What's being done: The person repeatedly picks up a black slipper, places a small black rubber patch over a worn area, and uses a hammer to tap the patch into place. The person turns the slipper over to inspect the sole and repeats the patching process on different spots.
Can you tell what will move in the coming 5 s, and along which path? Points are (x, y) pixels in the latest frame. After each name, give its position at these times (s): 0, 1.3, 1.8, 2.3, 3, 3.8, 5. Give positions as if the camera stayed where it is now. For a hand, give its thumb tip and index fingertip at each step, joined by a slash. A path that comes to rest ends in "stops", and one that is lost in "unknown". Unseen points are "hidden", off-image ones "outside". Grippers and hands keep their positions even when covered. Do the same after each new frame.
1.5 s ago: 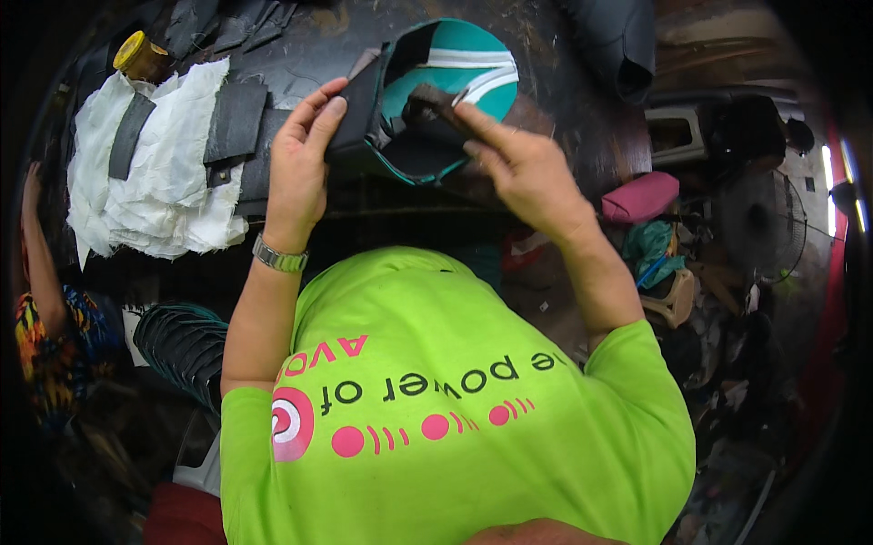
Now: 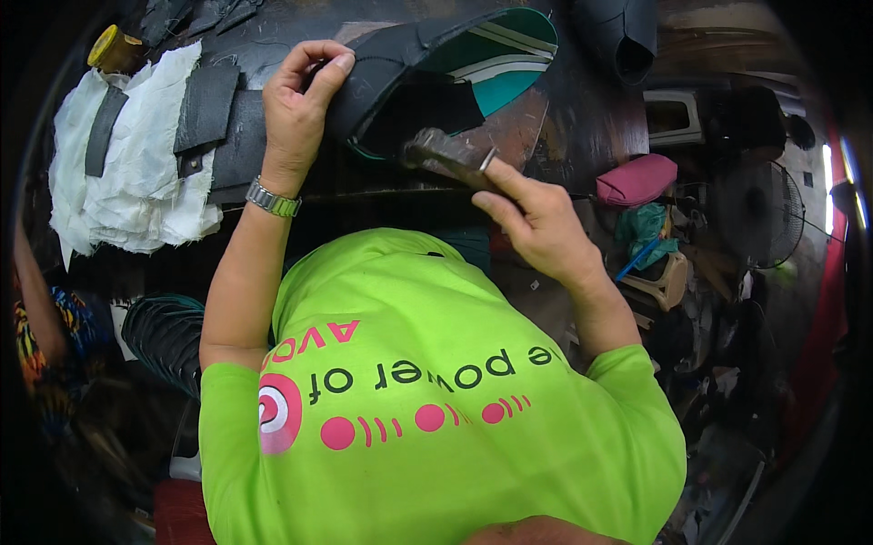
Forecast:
hammer with wooden handle: (461, 162) (544, 104) (561, 109) (577, 114) stops
assembled black slipper upper with teal lining: (423, 82) (405, 80) (526, 10) (627, 32) (625, 11) stops
black vamp piece with teal lining: hidden hidden hidden outside outside outside (434, 11)
left hand: (345, 61)/(345, 56) (480, 185)/(501, 155) (295, 163)/(302, 146) (339, 161)/(355, 150) (364, 155)/(371, 142) (374, 170)/(380, 157) outside
right hand: (481, 203)/(476, 156) (543, 140)/(564, 97) (540, 144)/(563, 124) (608, 91)/(640, 70) outside outside (467, 49)/(510, 38)

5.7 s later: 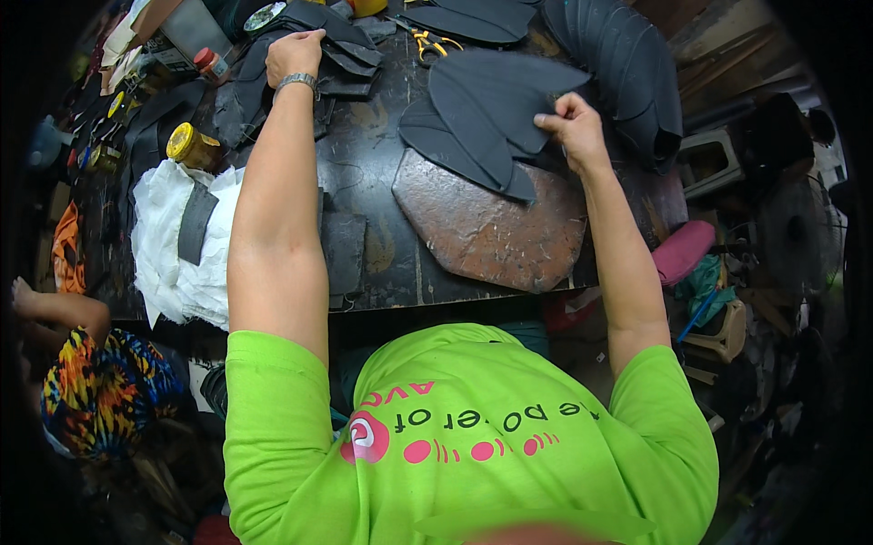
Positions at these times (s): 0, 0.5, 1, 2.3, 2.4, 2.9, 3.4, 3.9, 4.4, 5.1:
black vamp piece with teal lining: (498, 104) (418, 221) (465, 143) (632, 270) (652, 290) (531, 337) (522, 308) (521, 300) stops
long black stitched heel panel: (327, 30) (327, 26) (336, 36) (459, 178) stops
left hand: (320, 30)/(309, 34) (333, 29)/(321, 32) (294, 20)/(289, 17) (441, 224)/(422, 184) (444, 235)/(433, 200) (471, 292)/(483, 254) (477, 287)/(468, 258) (478, 268)/(469, 247) (480, 263)/(466, 243) (482, 262)/(468, 250)
right hand: (533, 119)/(558, 116) (486, 180)/(498, 165) (513, 139)/(529, 97) (647, 199)/(624, 192) (652, 209)/(628, 206) (518, 284)/(524, 264) (512, 257)/(519, 242) (511, 251)/(521, 237) (510, 249)/(520, 235) (514, 225)/(516, 219)

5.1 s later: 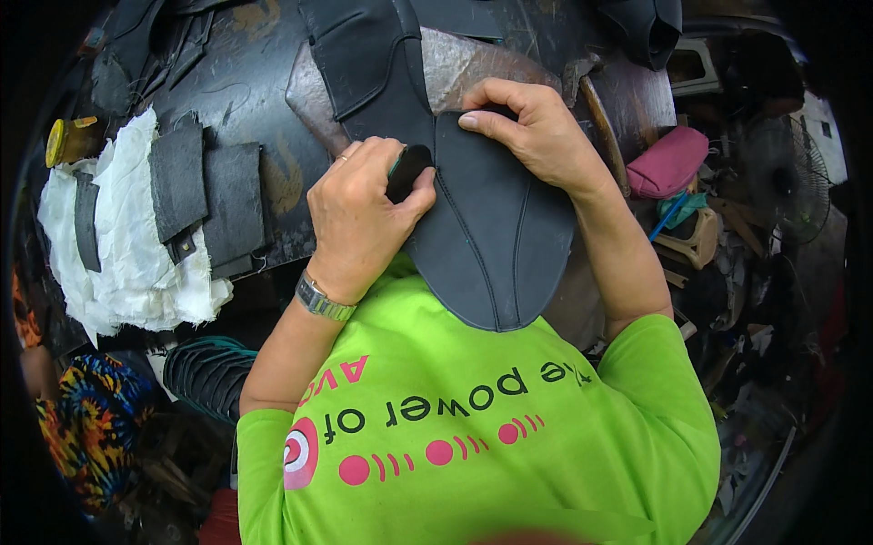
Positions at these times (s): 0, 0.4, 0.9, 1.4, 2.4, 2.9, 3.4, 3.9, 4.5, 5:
hammer with wooden handle: (597, 109) (597, 109) (597, 109) (597, 109) (597, 109) (597, 109) (597, 109) (597, 109) (590, 96) (499, 132)
black vamp piece with teal lining: (488, 221) (492, 221) (493, 219) (485, 210) (472, 257) (473, 258) (465, 254) (472, 198) (483, 187) (471, 192)
long black stitched heel panel: (366, 61) (366, 61) (366, 61) (366, 61) (362, 101) (365, 106) (372, 96) (369, 45) (372, 37) (381, 36)
left hand: (423, 175)/(402, 161) (422, 174)/(403, 162) (422, 172)/(397, 159) (416, 180)/(397, 152) (376, 206)/(351, 200) (366, 208)/(345, 211) (359, 177)/(366, 176) (382, 126)/(367, 111) (379, 113)/(358, 99) (382, 109)/(359, 95)
right hand: (465, 122)/(468, 114) (455, 122)/(464, 112) (430, 127)/(464, 110) (457, 144)/(429, 82) (428, 206)/(469, 171) (432, 206)/(453, 181) (426, 219)/(421, 197) (438, 144)/(452, 97) (592, 117)/(598, 85) (514, 137)/(505, 94)

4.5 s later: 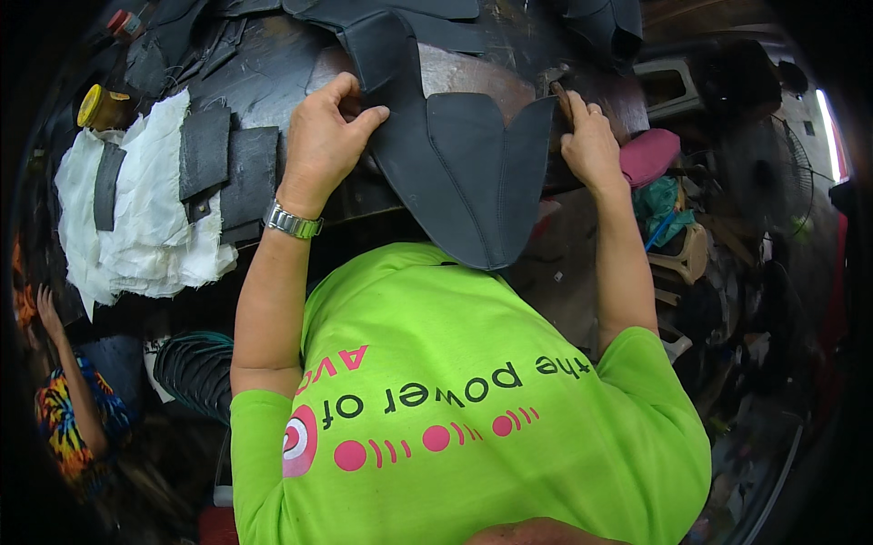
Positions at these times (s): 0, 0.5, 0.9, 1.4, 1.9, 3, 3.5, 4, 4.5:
hammer with wooden handle: (562, 99) (477, 102) (503, 116) (459, 126) (430, 104) (469, 127) (501, 81) (532, 95) (562, 110)
black vamp piece with teal lining: (471, 177) (460, 183) (463, 190) (453, 192) (445, 186) (451, 184) (462, 173) (466, 201) (495, 310)
long black stitched heel panel: (379, 48) (387, 48) (389, 51) (386, 52) (374, 45) (368, 47) (367, 47) (338, 63) (354, 22)
left hand: (382, 111)/(365, 101) (385, 109)/(366, 98) (385, 108)/(368, 98) (384, 106)/(357, 103) (362, 78)/(343, 72) (354, 78)/(334, 70) (349, 70)/(323, 30) (478, 128)/(442, 110) (486, 264)/(422, 211)
right hand: (567, 122)/(571, 93) (494, 124)/(485, 92) (502, 157)/(501, 127) (466, 158)/(461, 123) (447, 131)/(443, 103) (491, 149)/(485, 112) (517, 105)/(515, 86) (543, 39)/(519, 32) outside

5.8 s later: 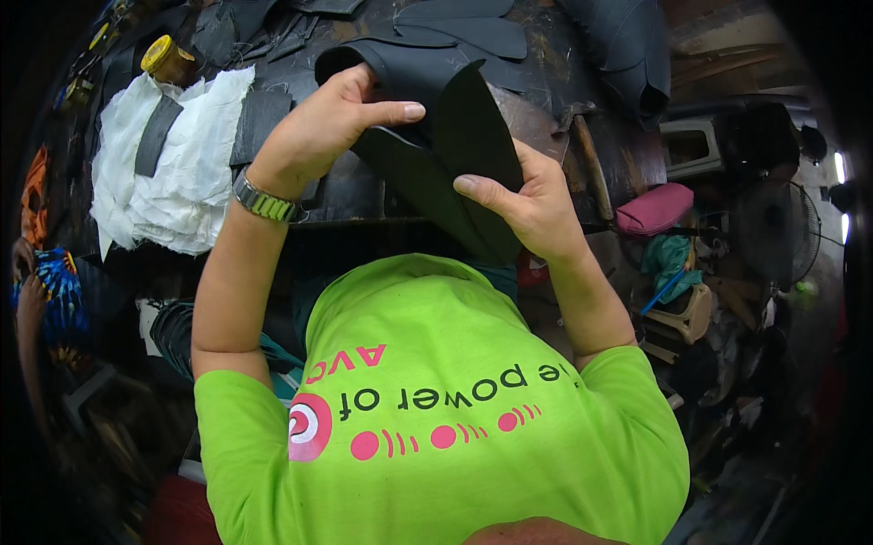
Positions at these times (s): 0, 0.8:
black vamp piece with teal lining: (457, 163) (460, 184)
long black stitched heel panel: (389, 65) (412, 68)

